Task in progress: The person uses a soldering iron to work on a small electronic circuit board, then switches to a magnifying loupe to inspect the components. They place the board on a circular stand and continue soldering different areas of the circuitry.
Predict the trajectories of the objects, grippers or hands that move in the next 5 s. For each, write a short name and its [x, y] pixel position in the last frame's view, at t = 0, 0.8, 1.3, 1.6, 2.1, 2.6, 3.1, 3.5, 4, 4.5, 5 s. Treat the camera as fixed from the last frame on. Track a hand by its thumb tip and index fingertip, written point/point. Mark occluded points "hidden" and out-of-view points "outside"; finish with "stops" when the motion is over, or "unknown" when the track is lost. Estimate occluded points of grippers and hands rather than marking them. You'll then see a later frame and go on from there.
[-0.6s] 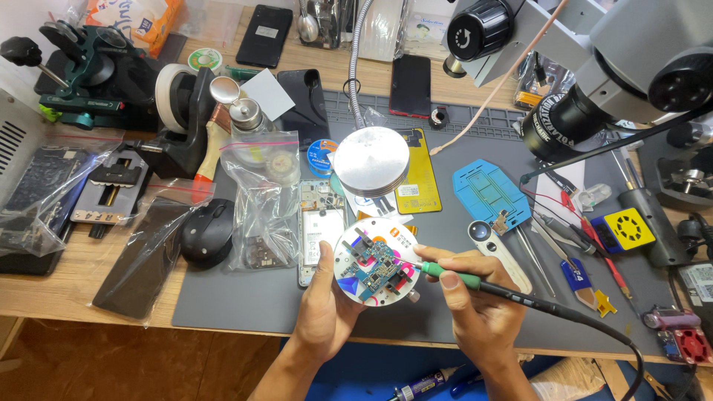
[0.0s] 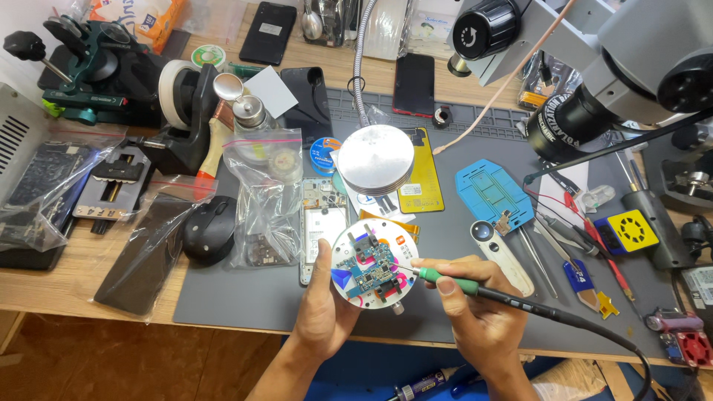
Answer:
round white holder with circuit board: [374, 263] [378, 266] [379, 268] [379, 268] [379, 268] [380, 267] [379, 267] [380, 267] [380, 268] [382, 252] [366, 246]
green and black soldering iron: [490, 293] [492, 289] [493, 289] [493, 288] [493, 287] [494, 288] [494, 288] [494, 287] [497, 286] [516, 293] [480, 300]
left hand: [324, 240]/[376, 227] [328, 243]/[380, 234] [331, 244]/[383, 236] [331, 245]/[383, 237] [332, 244]/[384, 236] [332, 244]/[384, 237] [333, 244]/[383, 236] [332, 244]/[384, 236] [332, 243]/[381, 235] [333, 249]/[375, 226] [318, 239]/[366, 215]
right hand: [442, 280]/[444, 274] [444, 279]/[440, 271] [446, 277]/[442, 272] [447, 277]/[442, 271] [446, 277]/[443, 271] [447, 277]/[443, 272] [447, 277]/[443, 272] [448, 276]/[442, 271] [451, 273]/[443, 272] [476, 278]/[480, 261] [450, 291]/[450, 262]

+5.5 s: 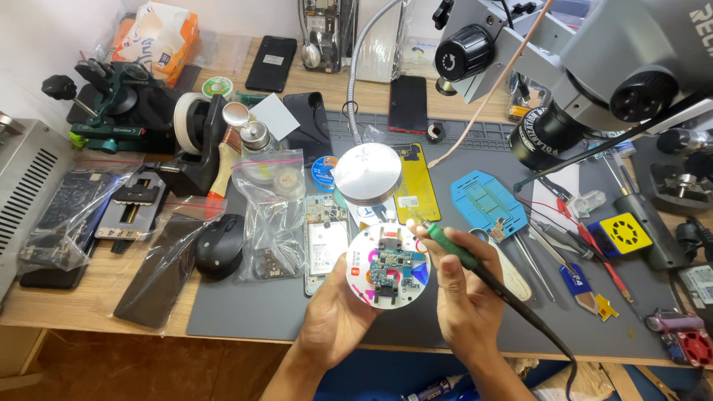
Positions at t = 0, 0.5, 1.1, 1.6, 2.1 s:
round white holder with circuit board: [388, 265] [374, 251] [391, 244] stops
green and black soldering iron: [481, 271] [459, 300] [478, 303] [473, 294] [473, 292]
left hand: [346, 262]/[375, 234] [331, 251]/[361, 225] [359, 263]/[372, 235] [363, 264]/[370, 240] [363, 264]/[366, 247]
right hand: [447, 263]/[449, 237] [426, 291]/[431, 275] [436, 287]/[442, 277] [431, 278]/[435, 268] [433, 277]/[436, 269]

